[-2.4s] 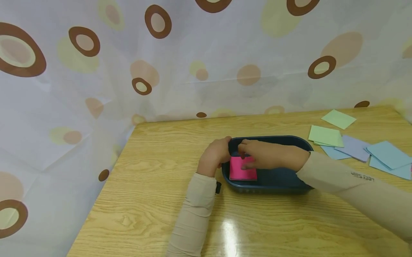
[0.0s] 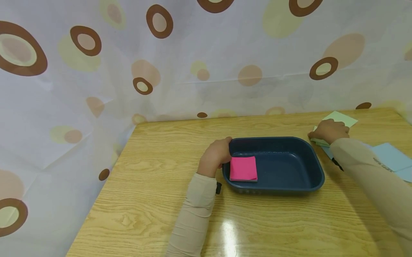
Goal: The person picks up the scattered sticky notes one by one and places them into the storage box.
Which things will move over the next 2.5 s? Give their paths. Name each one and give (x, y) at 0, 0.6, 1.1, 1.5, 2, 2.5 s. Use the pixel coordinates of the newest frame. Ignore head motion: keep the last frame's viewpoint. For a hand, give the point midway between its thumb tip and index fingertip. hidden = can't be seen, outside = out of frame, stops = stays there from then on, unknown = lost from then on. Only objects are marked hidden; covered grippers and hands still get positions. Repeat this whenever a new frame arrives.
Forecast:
light green sticky note pad: (321, 138) (324, 135) (321, 128) (314, 124) (301, 122) (287, 130)
right hand: (319, 132) (327, 128) (320, 123) (311, 122) (298, 120) (281, 127)

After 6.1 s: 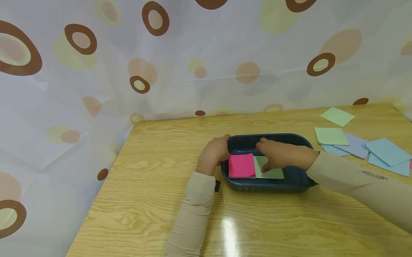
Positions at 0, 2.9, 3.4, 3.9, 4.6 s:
light blue sticky note pad: (388, 151) hidden hidden (369, 132) (322, 124)

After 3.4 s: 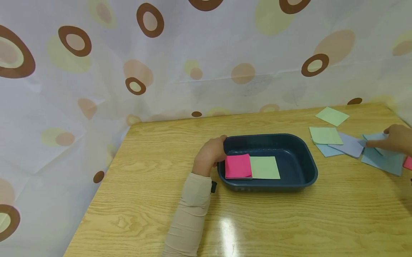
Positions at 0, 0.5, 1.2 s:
light blue sticky note pad: hidden (362, 132) (317, 124)

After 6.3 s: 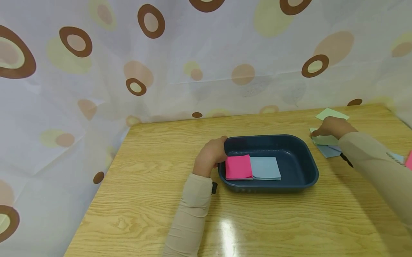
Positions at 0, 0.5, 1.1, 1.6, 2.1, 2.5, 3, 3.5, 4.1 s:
light green sticky note pad: hidden hidden (321, 134) (319, 131) (314, 122) (308, 117) (288, 118) (270, 135) (265, 163)

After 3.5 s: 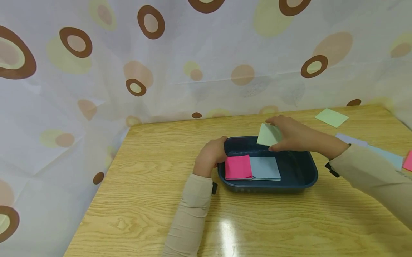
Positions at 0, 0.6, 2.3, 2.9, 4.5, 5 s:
light green sticky note pad: (269, 135) (264, 163) hidden (263, 169) stops
right hand: (269, 135) (265, 164) unknown

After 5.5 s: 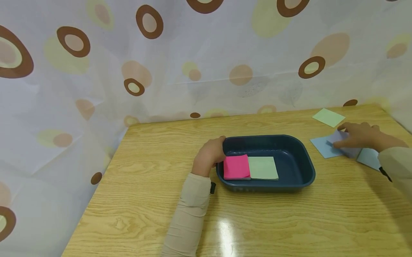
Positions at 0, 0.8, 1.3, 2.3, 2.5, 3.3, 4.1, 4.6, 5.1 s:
lavender sticky note pad: (343, 142) (327, 129) (301, 129) (266, 162) (264, 165) (260, 169) stops
right hand: (337, 137) (320, 129) (297, 132) (265, 163) (264, 167) (259, 170) stops

